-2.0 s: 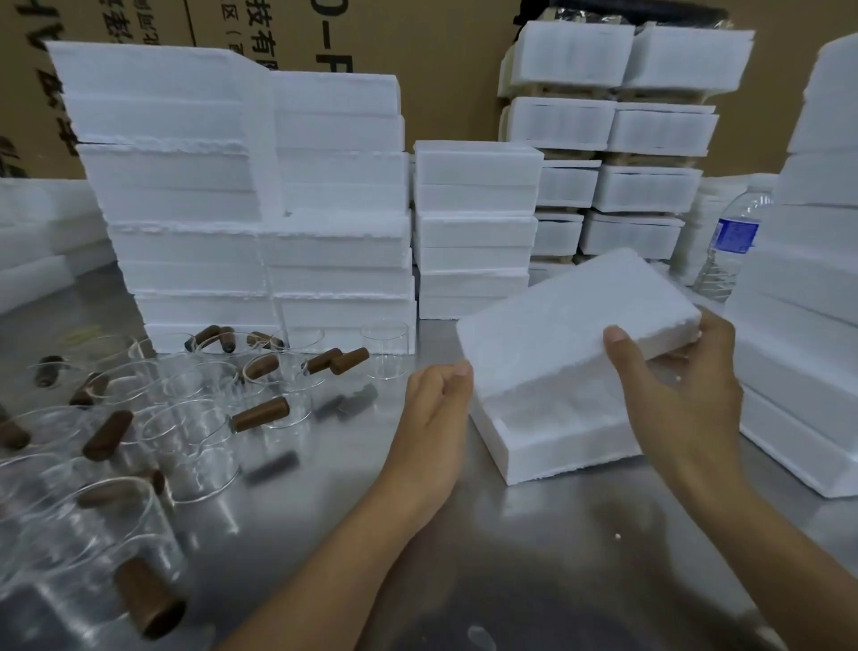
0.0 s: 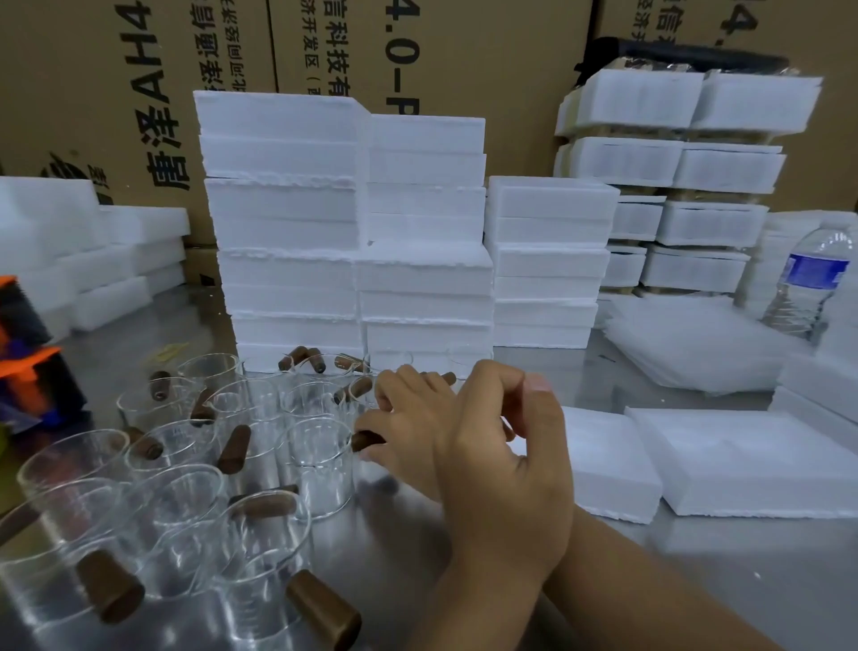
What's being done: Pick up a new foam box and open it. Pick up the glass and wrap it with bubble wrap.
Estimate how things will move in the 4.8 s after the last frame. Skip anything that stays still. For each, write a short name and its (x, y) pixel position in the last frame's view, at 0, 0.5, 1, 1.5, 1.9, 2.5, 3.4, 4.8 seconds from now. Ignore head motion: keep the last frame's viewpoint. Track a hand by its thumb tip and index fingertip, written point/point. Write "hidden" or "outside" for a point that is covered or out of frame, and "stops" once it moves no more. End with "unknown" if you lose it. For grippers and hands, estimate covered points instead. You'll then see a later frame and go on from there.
glass cup with wooden handle: hidden hidden (583, 382) (560, 371) hidden hidden (581, 372) (740, 329)
bubble wrap sheet: hidden hidden hidden hidden (694, 329) (690, 309) (630, 473) (621, 429)
left hand: (538, 375)/(545, 407) (558, 385)/(560, 420) (557, 364)/(538, 363) (559, 359)/(543, 362) unknown

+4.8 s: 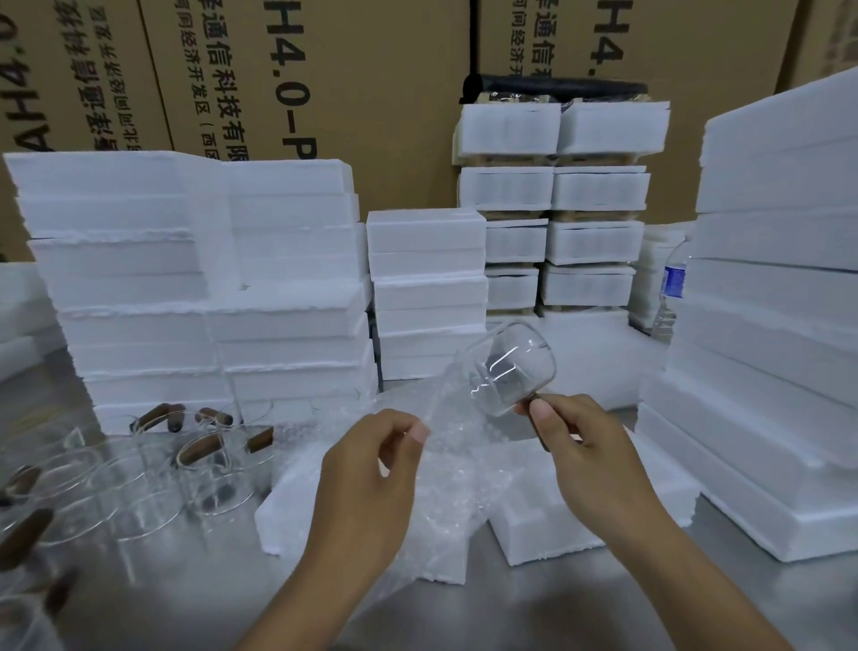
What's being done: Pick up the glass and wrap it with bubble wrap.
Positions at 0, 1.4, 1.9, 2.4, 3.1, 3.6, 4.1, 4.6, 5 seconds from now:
glass cup with wooden handle: (509, 368) hidden (441, 467) (395, 445) (390, 464) (458, 494) (413, 452) (410, 440) (412, 442)
bubble wrap sheet: (429, 477) hidden (499, 473) (471, 434) (444, 405) (513, 446) (446, 396) (435, 404) (433, 386)
left hand: (419, 425)/(432, 443) (348, 378)/(301, 349) (437, 422)/(458, 413) (373, 405)/(416, 392) (376, 422)/(407, 400) (467, 526)/(475, 429) (438, 470)/(421, 406) (392, 420)/(418, 391) (451, 462)/(427, 399)

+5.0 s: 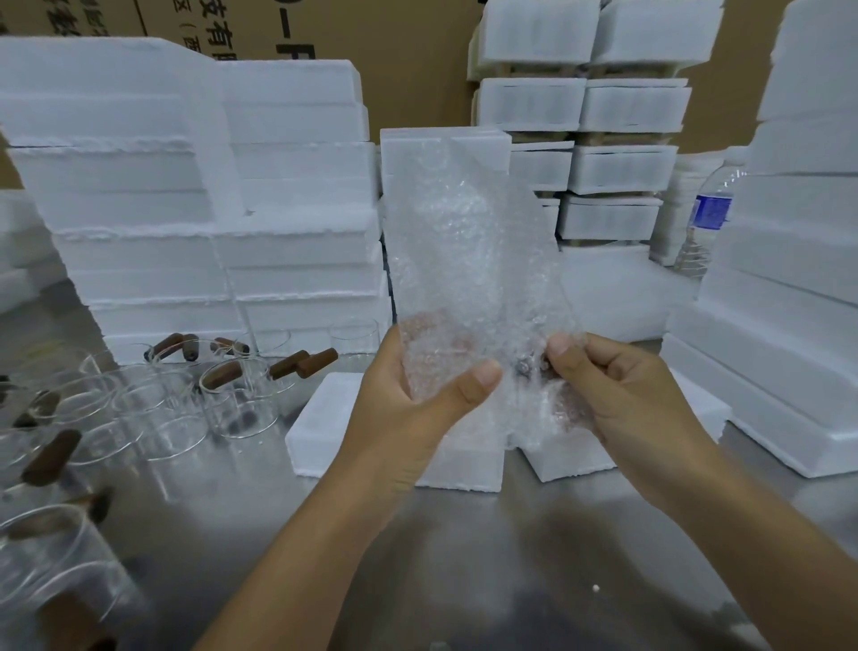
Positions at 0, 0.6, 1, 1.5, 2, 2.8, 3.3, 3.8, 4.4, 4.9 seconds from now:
white foam box base: (590, 443) (590, 443) (590, 443) (590, 443) (590, 443) (590, 443) (590, 443) (590, 443) (590, 443) (601, 420)
glass cup with wooden handle: (453, 360) (464, 368) (504, 405) (507, 411) (502, 406) (494, 402) (495, 411) (463, 390) (488, 389) (599, 335)
bubble wrap sheet: (476, 302) (492, 318) (513, 363) (500, 380) (482, 394) (470, 424) (448, 420) (436, 399) (461, 399) (605, 339)
left hand: (503, 375)/(466, 317) (511, 386)/(485, 311) (543, 424)/(523, 338) (555, 424)/(535, 336) (555, 424)/(539, 368) (554, 422)/(532, 357) (567, 463)/(530, 299) (502, 393)/(438, 285) (531, 394)/(445, 284) (601, 479)/(602, 393)
right hand: (550, 340)/(515, 359) (580, 328)/(560, 341) (540, 350)/(550, 343) (538, 353)/(493, 390) (536, 348)/(537, 362) (585, 336)/(552, 327) (503, 396)/(483, 458) (545, 331)/(522, 339) (559, 337)/(530, 361) (695, 292)/(664, 302)

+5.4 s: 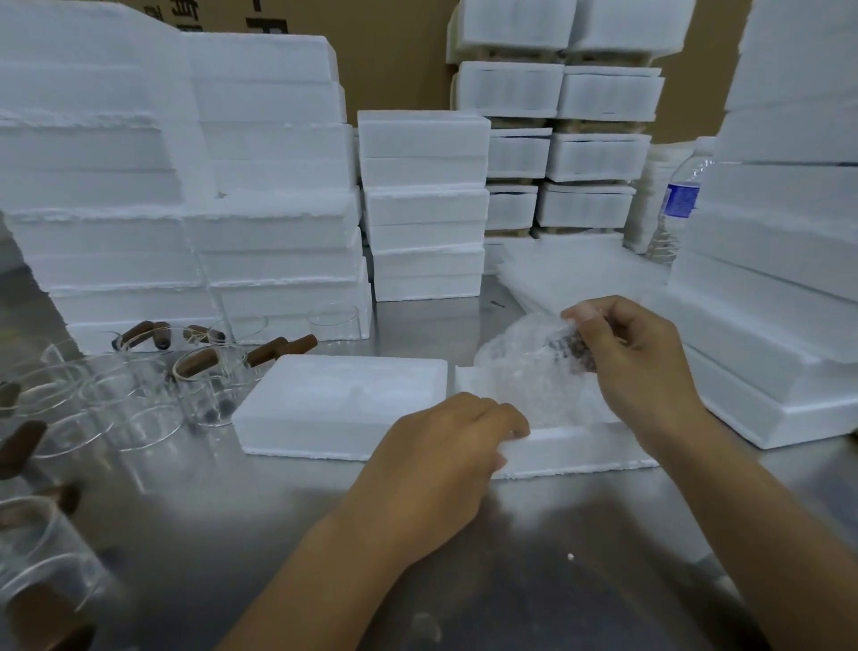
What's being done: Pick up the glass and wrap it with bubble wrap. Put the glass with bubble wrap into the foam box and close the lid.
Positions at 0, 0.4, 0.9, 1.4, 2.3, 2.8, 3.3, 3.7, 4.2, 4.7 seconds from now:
white foam box lid: (342, 405) (342, 405) (342, 405) (360, 406) (353, 339) (470, 294) (444, 357) (493, 360) (500, 376) (493, 380)
white foam box base: (563, 430) (563, 434) (560, 432) (555, 424) (556, 421) (514, 424) (490, 446) stops
glass cup with wooden handle: (530, 369) (516, 384) (517, 388) (514, 383) (514, 383) (514, 383) hidden hidden hidden hidden
bubble wrap sheet: (534, 366) (519, 378) (524, 382) (508, 381) (508, 381) (508, 381) hidden hidden hidden hidden
left hand: (502, 442)/(534, 413) (501, 461)/(518, 422) (521, 460)/(535, 406) (314, 362)/(275, 330) (293, 314)/(264, 244) (494, 334)/(446, 243) (542, 370)/(563, 369) (398, 317)/(387, 278) (414, 349)/(413, 327) (400, 359)/(393, 319)
right hand: (578, 300)/(562, 317) (557, 351)/(558, 335) (552, 363)/(572, 369) (610, 339)/(598, 345) (613, 390)/(585, 350) (551, 341)/(535, 344) (542, 328)/(524, 334) (564, 338)/(538, 344) (568, 335)/(542, 348) (557, 341)/(533, 355)

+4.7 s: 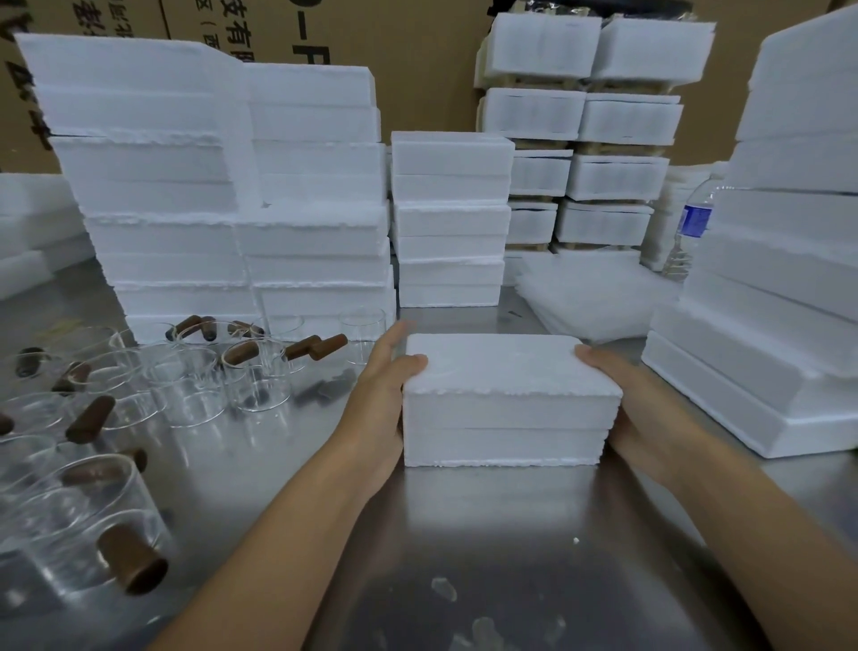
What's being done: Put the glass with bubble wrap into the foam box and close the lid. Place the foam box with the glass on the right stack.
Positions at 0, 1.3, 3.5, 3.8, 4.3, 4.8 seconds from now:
white foam box lid: (509, 380) (476, 322) (450, 82) stops
white foam box base: (504, 444) (500, 381) (448, 119) stops
left hand: (425, 358)/(420, 321) (402, 327)/(432, 333) unknown
right hand: (570, 347)/(547, 361) (552, 336)/(523, 311) unknown

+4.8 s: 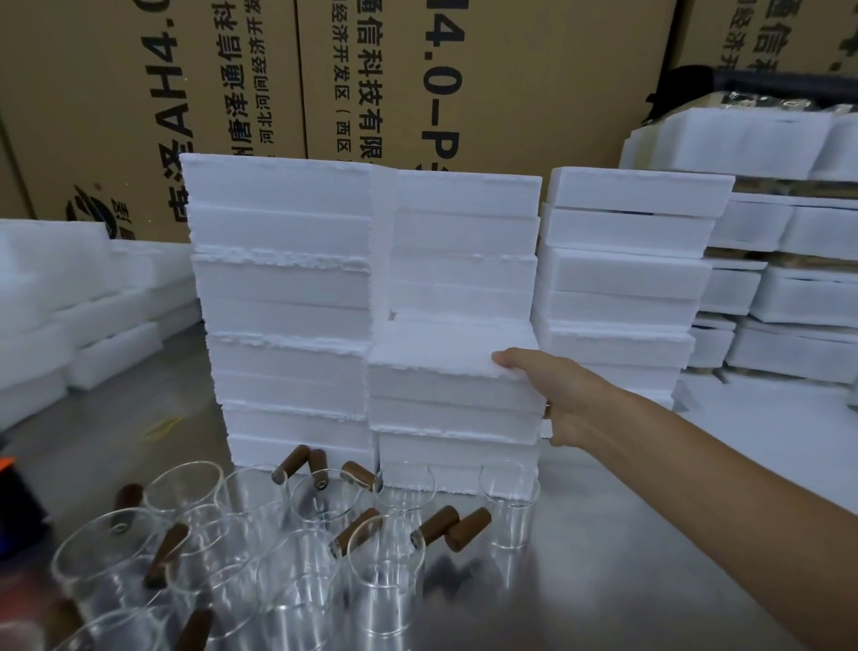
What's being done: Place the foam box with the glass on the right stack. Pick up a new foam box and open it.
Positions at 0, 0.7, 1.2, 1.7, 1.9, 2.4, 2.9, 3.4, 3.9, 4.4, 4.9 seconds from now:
white foam box lid: hidden hidden hidden hidden (776, 521) (785, 587) (838, 577) (722, 643) (534, 585) outside outside

